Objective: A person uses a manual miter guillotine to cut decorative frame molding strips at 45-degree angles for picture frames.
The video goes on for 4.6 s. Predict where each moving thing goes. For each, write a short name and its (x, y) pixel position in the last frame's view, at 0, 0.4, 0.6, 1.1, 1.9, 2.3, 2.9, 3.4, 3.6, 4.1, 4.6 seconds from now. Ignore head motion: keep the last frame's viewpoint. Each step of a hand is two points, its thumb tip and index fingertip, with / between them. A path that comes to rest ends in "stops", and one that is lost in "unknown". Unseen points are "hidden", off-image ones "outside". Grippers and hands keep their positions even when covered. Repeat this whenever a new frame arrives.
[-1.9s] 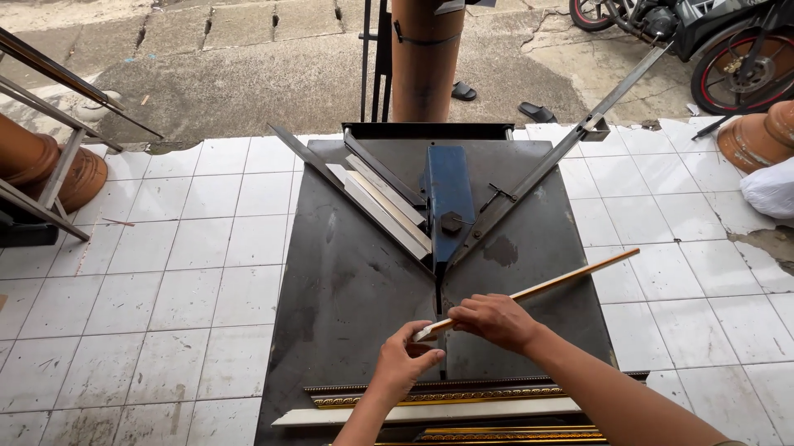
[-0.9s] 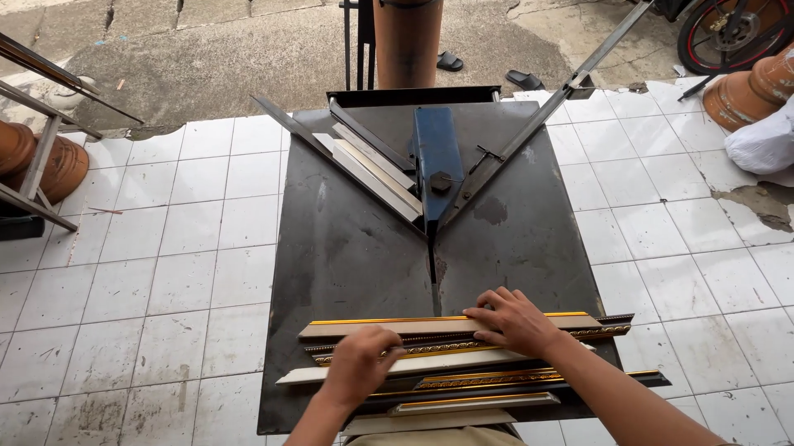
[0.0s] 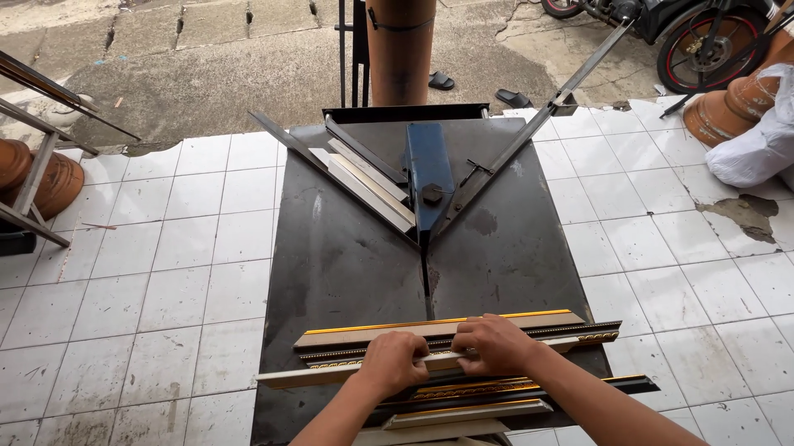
beige molding strip with gold edge: (428, 363) (366, 306) (357, 265) (322, 230) (333, 204) (344, 197) (345, 199) (345, 190) (344, 180) (345, 192) (345, 186)
left hand: (413, 364)/(417, 360) (372, 318)/(355, 310) (363, 278)/(346, 288) (329, 233)/(314, 232) (388, 237)/(362, 217) (393, 237)/(358, 214) (396, 239)/(359, 216) (395, 230)/(358, 207) (393, 221)/(358, 198) (394, 232)/(360, 210) (394, 222)/(357, 200)
right hand: (463, 360)/(463, 356) (479, 271)/(492, 283) (485, 232)/(486, 214) (419, 294)/(416, 279) (483, 253)/(487, 237) (484, 254)/(487, 238) (485, 254)/(488, 237) (483, 246)/(487, 229) (481, 234)/(484, 218) (485, 247)/(488, 232) (482, 239)/(485, 224)

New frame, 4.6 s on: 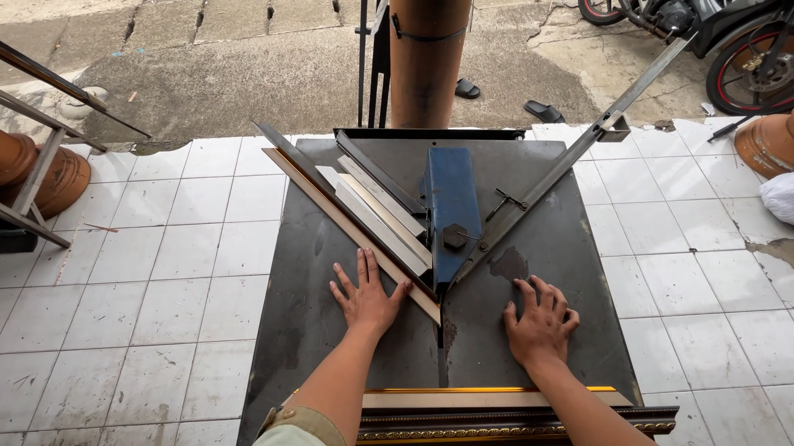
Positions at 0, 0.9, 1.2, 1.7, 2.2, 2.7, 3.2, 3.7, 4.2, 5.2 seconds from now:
beige molding strip with gold edge: (352, 230) (351, 242) (348, 278) (327, 361) (446, 335) (574, 246) (530, 247) (525, 243) (524, 246) (518, 212)
left hand: (408, 278)/(366, 247) (407, 297)/(373, 263) (399, 340)/(392, 304) (424, 346)/(411, 340) (440, 349)/(421, 347) (403, 302)/(401, 286) (396, 310)/(374, 278) (396, 310)/(374, 276) unknown
right hand: (512, 303)/(516, 283) (515, 320)/(519, 298) (521, 328)/(518, 317) (482, 324)/(469, 316) (529, 323)/(518, 309) (523, 295)/(532, 287) (495, 283)/(527, 267) (482, 298)/(499, 271) (476, 305)/(495, 274) (471, 270)/(489, 241)

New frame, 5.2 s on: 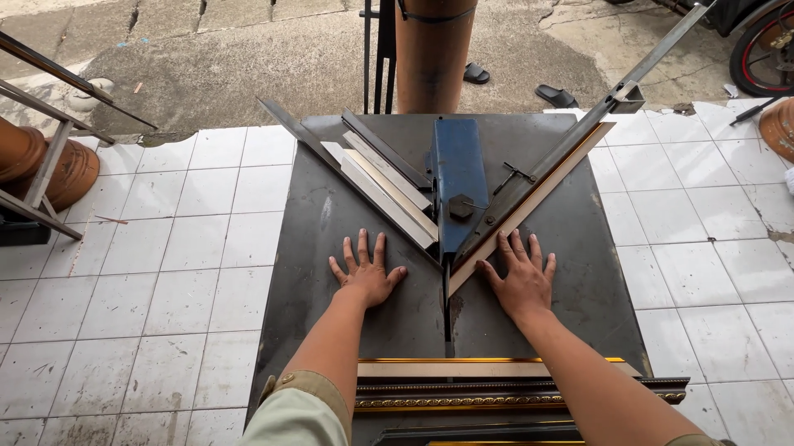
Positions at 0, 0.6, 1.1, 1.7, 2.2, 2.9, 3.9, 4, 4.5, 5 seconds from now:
beige molding strip with gold edge: (531, 204) (536, 242) (536, 242) (528, 209) (533, 240) (534, 235) (534, 244) (535, 243) (532, 232) (528, 205)
left hand: (403, 269)/(381, 239) (403, 305)/(379, 270) unknown
right hand: (481, 265)/(499, 235) (485, 300)/(504, 269) (485, 302)/(504, 271) (481, 266)/(499, 238) (484, 299)/(503, 268) (486, 295)/(504, 266) (487, 301)/(505, 271) (487, 300)/(505, 271) (486, 290)/(503, 262) (483, 263)/(501, 236)

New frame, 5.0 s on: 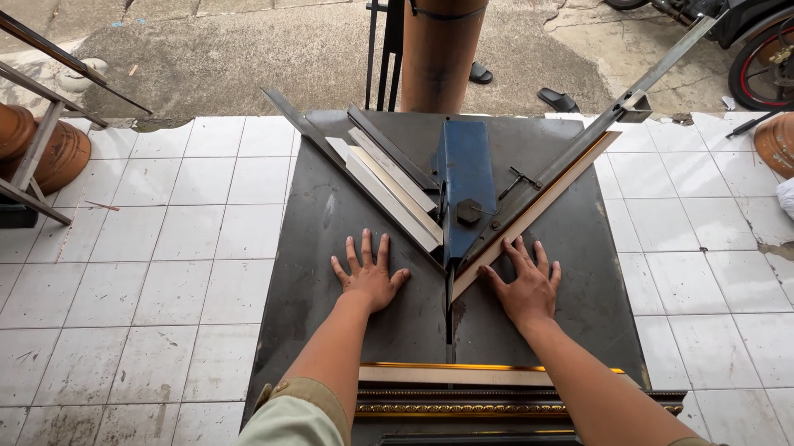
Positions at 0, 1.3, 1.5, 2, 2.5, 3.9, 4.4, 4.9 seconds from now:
beige molding strip with gold edge: (535, 213) (544, 345) (564, 367) (468, 411) (456, 425) stops
dark ornate molding strip with gold pattern: (488, 400) (488, 400) (488, 400) (488, 400) (473, 412) (333, 253) (339, 250) (348, 227)
right hand: (486, 269)/(505, 243) (471, 364)/(471, 359) (470, 374)/(466, 364) (493, 426)/(483, 403) (479, 436)/(469, 404) (429, 386)/(431, 366) (496, 325)/(504, 333) (522, 310)/(533, 290)

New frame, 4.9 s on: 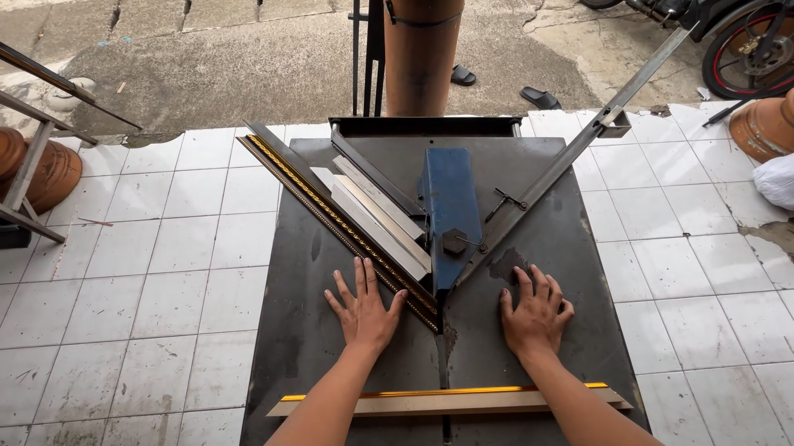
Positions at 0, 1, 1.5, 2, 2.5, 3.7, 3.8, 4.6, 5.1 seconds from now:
dark ornate molding strip with gold pattern: (341, 228) (344, 236) (346, 205) (347, 224) (344, 236) (348, 206) (348, 216) (345, 235) (344, 223)
left hand: (404, 296)/(367, 263) (410, 299)/(369, 263) (406, 265)/(369, 233) (410, 286)/(370, 252) (410, 301)/(370, 264) (410, 268)/(372, 235) (411, 276)/(372, 243) (411, 300)/(371, 264) (410, 283)/(371, 250)
right hand: (508, 294)/(517, 275) (511, 297)/(518, 278) (505, 262)/(512, 244) (509, 285)/(516, 264) (511, 298)/(518, 277) (504, 266)/(513, 246) (506, 276)/(515, 255) (510, 299)/(518, 276) (507, 283)/(516, 261)

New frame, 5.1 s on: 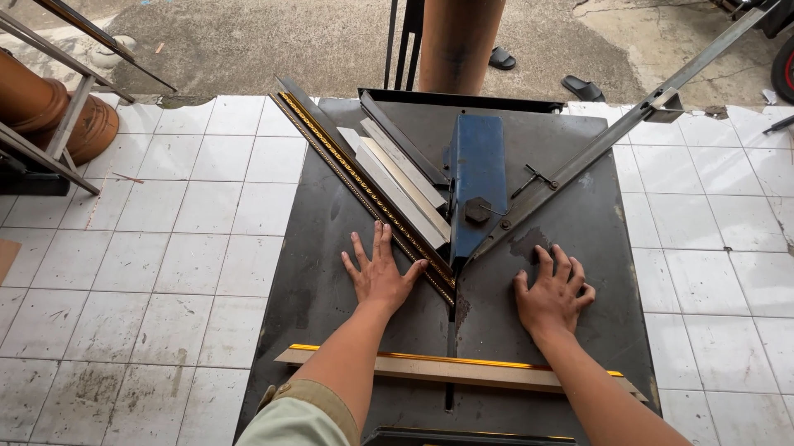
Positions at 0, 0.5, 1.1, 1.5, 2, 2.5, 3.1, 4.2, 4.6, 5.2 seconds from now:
beige molding strip with gold edge: (458, 369) (458, 369) (464, 405) (456, 422) stops
dark ornate molding strip with gold pattern: (363, 193) (370, 179) (365, 215) (353, 259) (336, 320) (327, 323) (315, 327) (592, 243) (560, 228) (554, 222)
left hand: (425, 262)/(388, 225) (427, 248)/(392, 211) (421, 303)/(408, 255) (418, 312)/(417, 296) (452, 311)/(455, 293) (451, 308)/(458, 297) (444, 300)/(469, 293) (432, 263)/(435, 251) (400, 286)/(393, 258) unknown
right hand: (527, 274)/(540, 251) (525, 257)/(538, 236) (466, 379)/(460, 356) (493, 339)/(477, 338) (525, 288)/(502, 293) (542, 290)/(505, 290) (553, 277)/(524, 288) (545, 273)/(568, 266) (510, 273)/(542, 260) (509, 272)/(532, 247)

